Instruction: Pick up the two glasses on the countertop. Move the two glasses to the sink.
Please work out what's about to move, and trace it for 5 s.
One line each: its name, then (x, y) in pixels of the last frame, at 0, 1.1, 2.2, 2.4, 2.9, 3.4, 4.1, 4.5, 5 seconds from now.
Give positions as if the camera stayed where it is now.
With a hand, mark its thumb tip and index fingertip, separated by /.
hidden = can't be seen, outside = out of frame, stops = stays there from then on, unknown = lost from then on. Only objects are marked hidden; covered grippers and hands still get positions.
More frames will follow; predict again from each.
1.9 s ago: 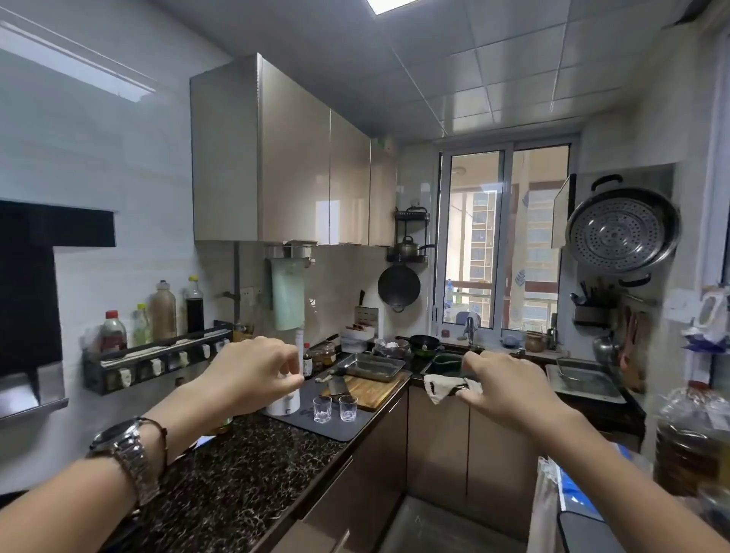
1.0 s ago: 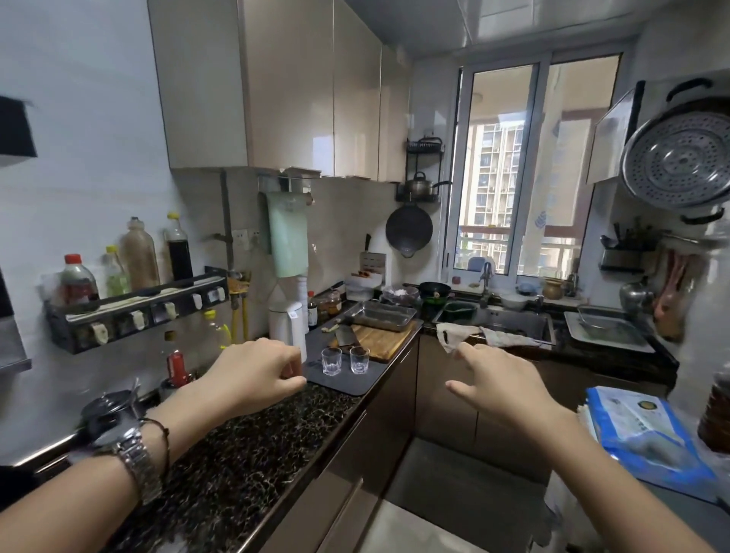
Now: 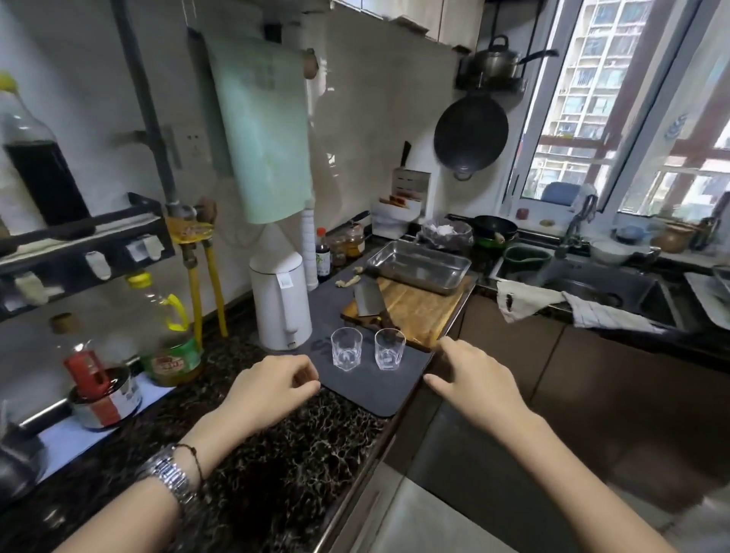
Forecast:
clear faceted drinking glass: (347, 349) (347, 344) (355, 335) (378, 317) (480, 291) (550, 276) (550, 250) (551, 247) (537, 246)
clear faceted drinking glass: (389, 349) (390, 344) (404, 335) (433, 323) (544, 302) (612, 289) (595, 263) (592, 263) (567, 268)
left hand: (322, 378)/(319, 378) (362, 349)/(334, 325) (369, 342)/(349, 316) (390, 324)/(373, 297) (494, 300)/(477, 270) (570, 282)/(552, 255) (567, 252)/(553, 233) (569, 247)/(552, 232) (551, 248)/(538, 232)
right hand: (422, 369)/(433, 344) (375, 353)/(397, 326) (389, 342)/(406, 317) (416, 328)/(437, 306) (526, 305)/(552, 282) (595, 292)/(620, 271) (581, 264)/(601, 251) (582, 265)/(597, 251) (558, 267)/(571, 260)

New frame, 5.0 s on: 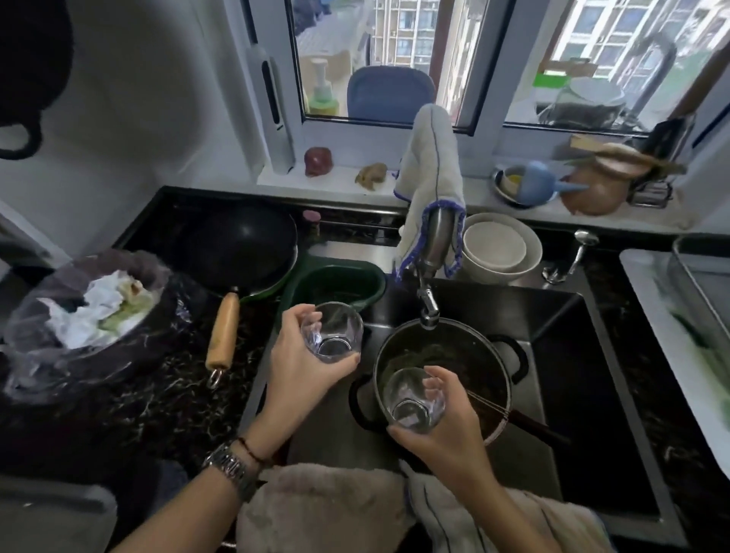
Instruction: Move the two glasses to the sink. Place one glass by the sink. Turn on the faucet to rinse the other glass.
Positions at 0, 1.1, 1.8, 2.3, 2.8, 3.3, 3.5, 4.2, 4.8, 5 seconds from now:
clear faceted drinking glass: (333, 332) (363, 236) (376, 234) (382, 237) (375, 232) stops
clear faceted drinking glass: (413, 400) (361, 316) (361, 300) (361, 300) (364, 322) (386, 351) stops
left hand: (361, 361)/(319, 310) (367, 245)/(344, 211) (381, 239)/(360, 208) (384, 245)/(366, 211) (385, 239)/(368, 208) (404, 273)/(429, 246) (401, 269)/(433, 249) (403, 270)/(434, 251) (402, 271)/(431, 260) (400, 270)/(430, 260)
right hand: (388, 433)/(419, 371) (335, 335)/(371, 292) (334, 317)/(373, 277) (334, 317)/(373, 278) (335, 339)/(376, 302) (356, 370)/(397, 329) (353, 370)/(397, 330) (353, 368)/(395, 333) stops

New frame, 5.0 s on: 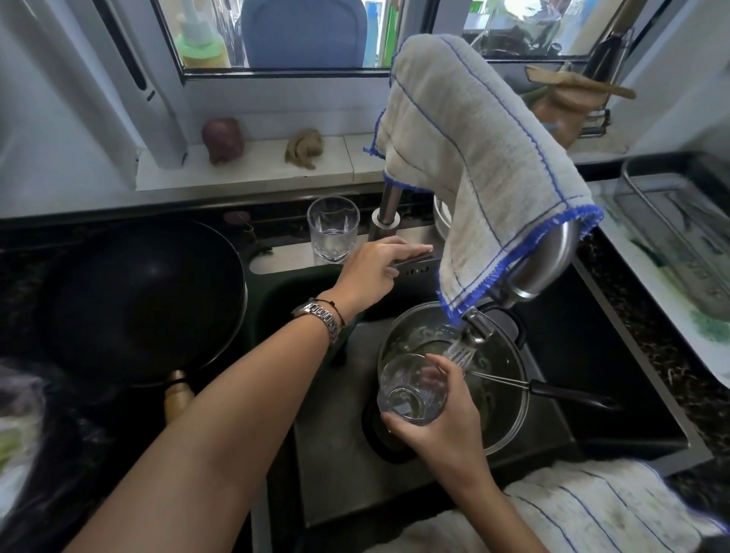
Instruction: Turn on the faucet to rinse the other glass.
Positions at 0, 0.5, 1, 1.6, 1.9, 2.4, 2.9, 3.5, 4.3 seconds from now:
clear faceted drinking glass: (413, 389) (448, 379) (452, 365) (452, 378) (452, 373) (439, 381) (451, 381) (456, 383) (464, 382)
left hand: (387, 269)/(423, 248) (396, 279)/(400, 252) (427, 349)/(418, 357) (431, 367)/(440, 381) (436, 382)/(442, 380) (439, 365)/(410, 366) (425, 374)/(448, 402) (427, 360)/(430, 363) (436, 380)/(440, 375)
right hand: (381, 422)/(419, 359) (414, 403)/(455, 351) (422, 391)/(463, 344) (422, 409)/(459, 349) (430, 405)/(453, 352) (421, 402)/(444, 364) (433, 410)/(452, 363) (443, 412)/(461, 364) (444, 406)/(483, 357)

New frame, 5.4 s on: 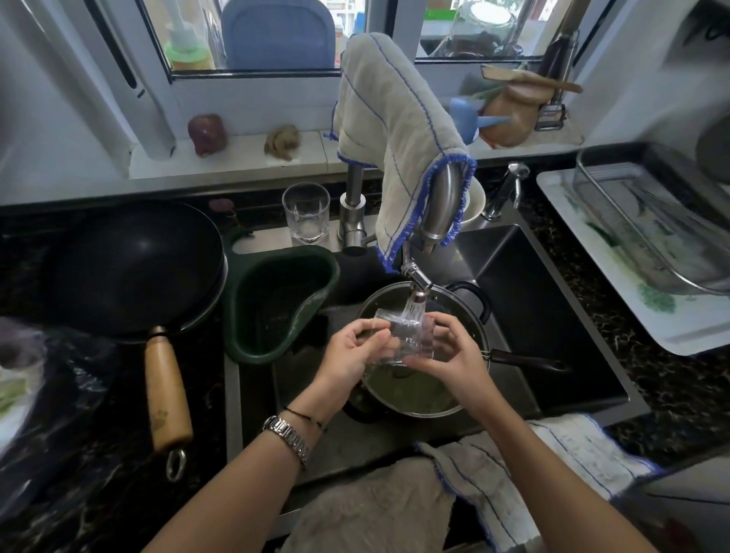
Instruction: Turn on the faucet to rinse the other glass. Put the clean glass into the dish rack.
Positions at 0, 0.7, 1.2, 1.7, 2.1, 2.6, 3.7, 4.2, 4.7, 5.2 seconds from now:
clear faceted drinking glass: (404, 337) (405, 338) (398, 341) (406, 340) (420, 349) (474, 346) (580, 289) (716, 227) (723, 235) (702, 237)
left hand: (388, 335)/(391, 324) (395, 342)/(386, 317) (390, 346)/(381, 319) (396, 345)/(385, 323) (407, 350)/(389, 323) (440, 378)/(424, 353) (525, 307)/(517, 283) (593, 258)/(583, 242) (622, 254)/(614, 238) (606, 258)/(598, 244)
right hand: (405, 364)/(418, 321) (401, 361)/(422, 320) (403, 357)/(414, 329) (400, 367)/(419, 324) (413, 366)/(435, 328) (462, 358)/(489, 321) (555, 312)/(574, 272) (691, 239)/(719, 203) (698, 245)/(719, 221) (679, 252)/(699, 228)

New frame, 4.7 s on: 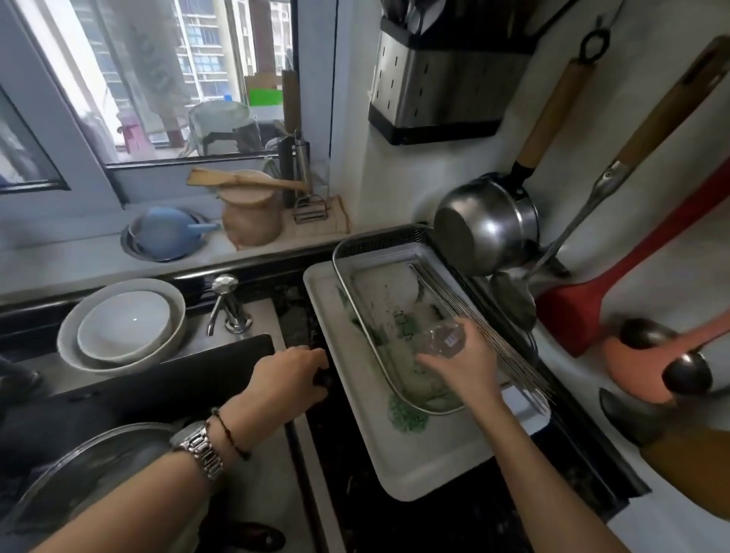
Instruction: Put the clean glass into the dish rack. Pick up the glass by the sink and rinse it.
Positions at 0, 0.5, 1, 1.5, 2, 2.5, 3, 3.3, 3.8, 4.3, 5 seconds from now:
clear faceted drinking glass: (439, 342) (437, 339) (423, 346) (423, 346) hidden hidden hidden hidden hidden hidden hidden
left hand: (326, 382)/(331, 356) (322, 383)/(326, 361) (287, 395)/(290, 371) (81, 534)/(80, 496) outside outside outside outside outside outside outside
right hand: (417, 356)/(446, 321) (417, 357)/(442, 324) (396, 343)/(428, 289) (154, 442)/(157, 399) outside outside outside outside outside outside outside

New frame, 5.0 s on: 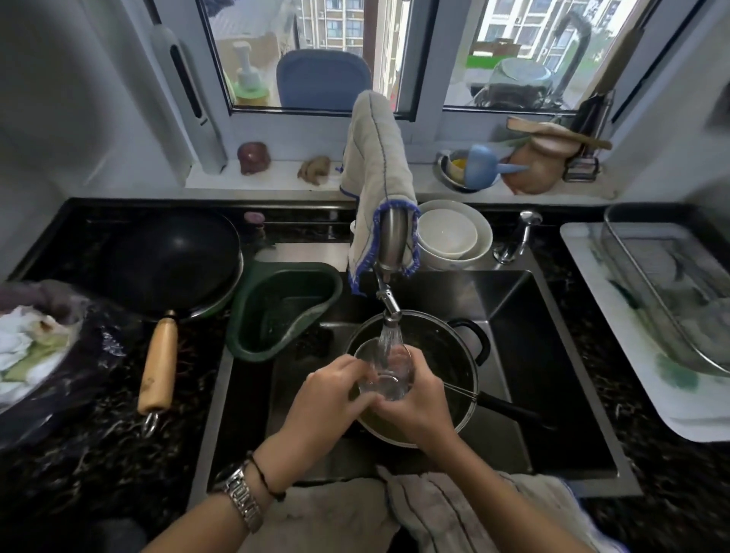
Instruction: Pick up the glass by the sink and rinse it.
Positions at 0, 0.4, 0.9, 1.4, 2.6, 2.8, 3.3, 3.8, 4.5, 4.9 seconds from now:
clear faceted drinking glass: (384, 371) (397, 362) (396, 364) (397, 357) (393, 367) stops
left hand: (382, 396)/(376, 379) (379, 387)/(384, 364) (379, 371)/(384, 347) (378, 397)/(387, 370) (370, 385)/(374, 360) (373, 378)/(374, 375) (370, 370)/(372, 370) (377, 376)/(369, 349) (377, 363)/(369, 340) (378, 363)/(366, 333)
right hand: (361, 396)/(385, 352) (376, 389)/(397, 344) (378, 380)/(399, 341) (393, 385)/(398, 333) (378, 390)/(395, 344) (382, 392)/(392, 340) (384, 390)/(400, 343) (391, 387)/(400, 348) (389, 392)/(398, 338) (388, 388)/(400, 351)

